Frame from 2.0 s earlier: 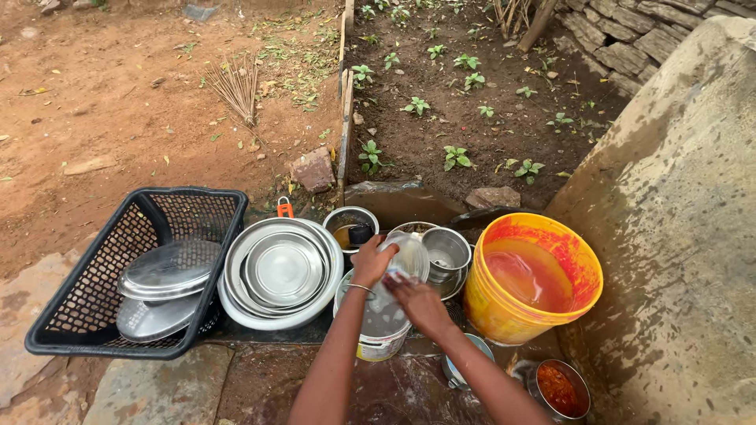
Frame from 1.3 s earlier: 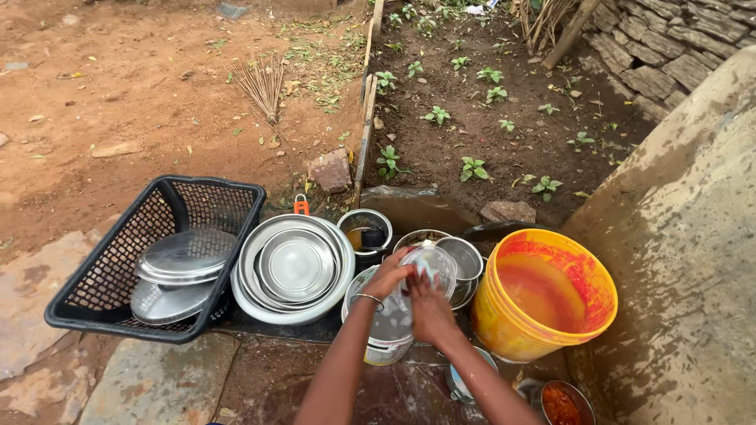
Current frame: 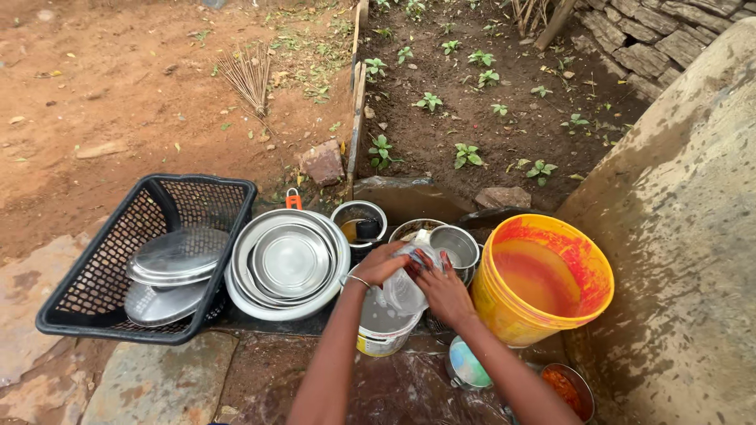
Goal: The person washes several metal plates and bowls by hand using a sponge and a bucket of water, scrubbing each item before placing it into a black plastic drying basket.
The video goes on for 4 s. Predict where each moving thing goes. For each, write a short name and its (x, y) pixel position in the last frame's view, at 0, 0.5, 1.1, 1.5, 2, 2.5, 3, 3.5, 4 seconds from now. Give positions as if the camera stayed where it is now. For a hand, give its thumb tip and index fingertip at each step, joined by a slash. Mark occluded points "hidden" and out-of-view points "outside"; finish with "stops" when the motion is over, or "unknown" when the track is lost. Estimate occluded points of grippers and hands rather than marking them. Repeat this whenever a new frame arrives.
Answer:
clear plastic bowl-shaped lid: (405, 283) (419, 264) (430, 288) (433, 289) (437, 289) (432, 274) (426, 241) (433, 256) (427, 244)
blue scrubbing sponge: (417, 254) (442, 245) (447, 272) (447, 271) (460, 270) (461, 262) (460, 257) (434, 263) (439, 242)
left hand: (406, 259)/(407, 248) (400, 228)/(398, 244) (420, 243)/(416, 254) (425, 238)/(414, 259) (431, 238)/(424, 254) (396, 236)/(413, 244) (392, 218)/(408, 229) (429, 248)/(425, 263) (411, 231)/(417, 236)
right hand: (427, 296)/(406, 270) (430, 261)/(425, 243) (442, 257)/(434, 252) (450, 258)/(441, 245) (456, 254)/(449, 238) (461, 247)/(450, 246) (473, 241)/(469, 238) (442, 238)/(449, 240) (422, 261)/(423, 241)

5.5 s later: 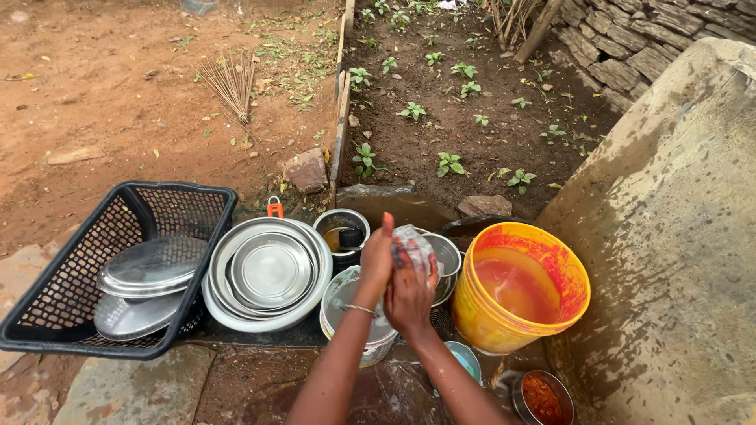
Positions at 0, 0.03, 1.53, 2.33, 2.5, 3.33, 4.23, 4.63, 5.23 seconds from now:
clear plastic bowl-shaped lid: (406, 248) (409, 248) (379, 259) (375, 282) (374, 301) (370, 296) stops
blue scrubbing sponge: (412, 251) (416, 249) (409, 260) (456, 327) (454, 358) stops
left hand: (394, 221)/(397, 244) (400, 225)/(400, 243) (362, 233)/(369, 251) (393, 270)/(387, 270) (381, 300)/(385, 286) (345, 289)/(339, 284) (356, 287)/(342, 274) (350, 278)/(341, 269) (350, 277)/(343, 270)
right hand: (401, 264)/(404, 249) (403, 262)/(408, 243) (418, 260)/(423, 249) (448, 305)/(451, 309) (447, 312)/(447, 311) (367, 330)/(359, 311) (350, 326)/(347, 321) (347, 313)/(344, 312) (365, 327)/(355, 312)

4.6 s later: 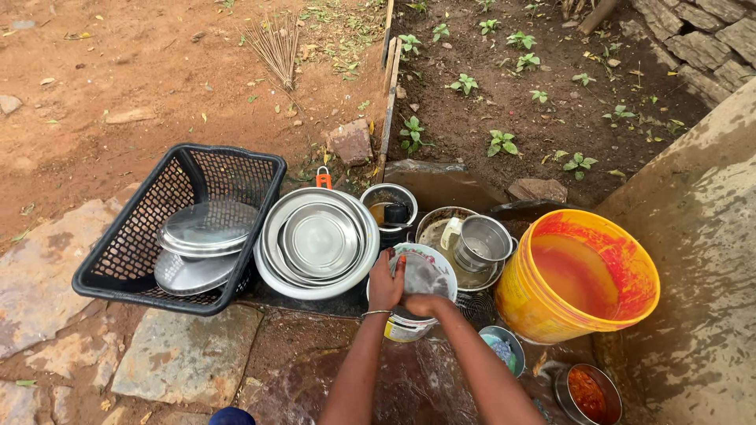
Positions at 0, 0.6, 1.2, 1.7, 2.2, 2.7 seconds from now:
right hand: (392, 293)/(388, 291) (409, 308)/(399, 292) (409, 300)/(395, 284) (410, 295)/(402, 289) (410, 284)/(400, 282) (399, 316)/(393, 305)

